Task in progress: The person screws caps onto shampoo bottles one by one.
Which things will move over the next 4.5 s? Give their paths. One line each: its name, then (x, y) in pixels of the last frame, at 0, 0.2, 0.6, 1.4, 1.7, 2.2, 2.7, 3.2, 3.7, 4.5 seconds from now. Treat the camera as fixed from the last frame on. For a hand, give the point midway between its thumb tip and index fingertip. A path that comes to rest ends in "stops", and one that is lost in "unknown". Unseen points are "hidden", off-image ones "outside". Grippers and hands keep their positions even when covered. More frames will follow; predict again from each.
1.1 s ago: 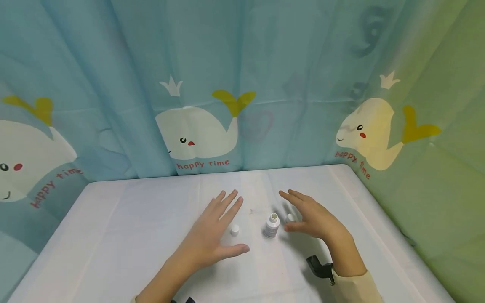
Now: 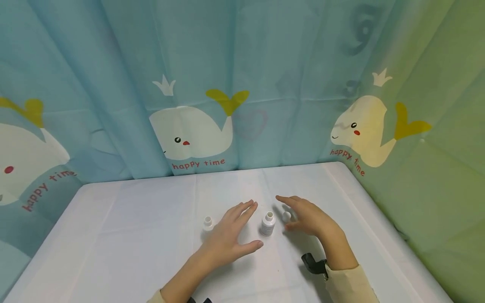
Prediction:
left hand: (259, 224) (260, 224) (261, 225) (265, 222) (267, 221) (269, 222) (269, 222) (271, 224) (272, 229) (266, 229)
right hand: (281, 214) (281, 215) (280, 215) (280, 219) (280, 220) (280, 220) (281, 223) (285, 228) (282, 222) (274, 218)

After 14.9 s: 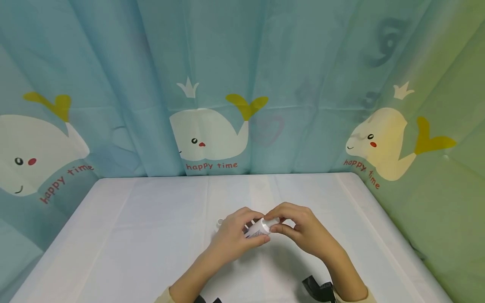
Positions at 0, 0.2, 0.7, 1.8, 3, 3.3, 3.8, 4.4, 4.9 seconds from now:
small white shampoo bottle: (258, 229) (258, 229) (259, 228) (285, 223) stops
small white bottle cap: (273, 222) (273, 222) (273, 219) (289, 212) stops
left hand: (269, 229) (270, 230) (269, 228) (292, 219) (278, 210) (256, 200) (226, 201) (222, 213) (224, 223)
right hand: (269, 227) (269, 227) (269, 223) (289, 219) (290, 206) (282, 207) (259, 216) (240, 223) (236, 236)

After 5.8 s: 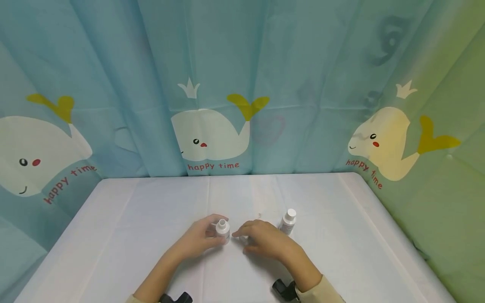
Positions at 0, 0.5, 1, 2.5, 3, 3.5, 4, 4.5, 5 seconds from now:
small white bottle cap: (243, 237) (247, 240) (248, 226) (242, 222) stops
right hand: (239, 245) (245, 244) (243, 229) (241, 222) stops

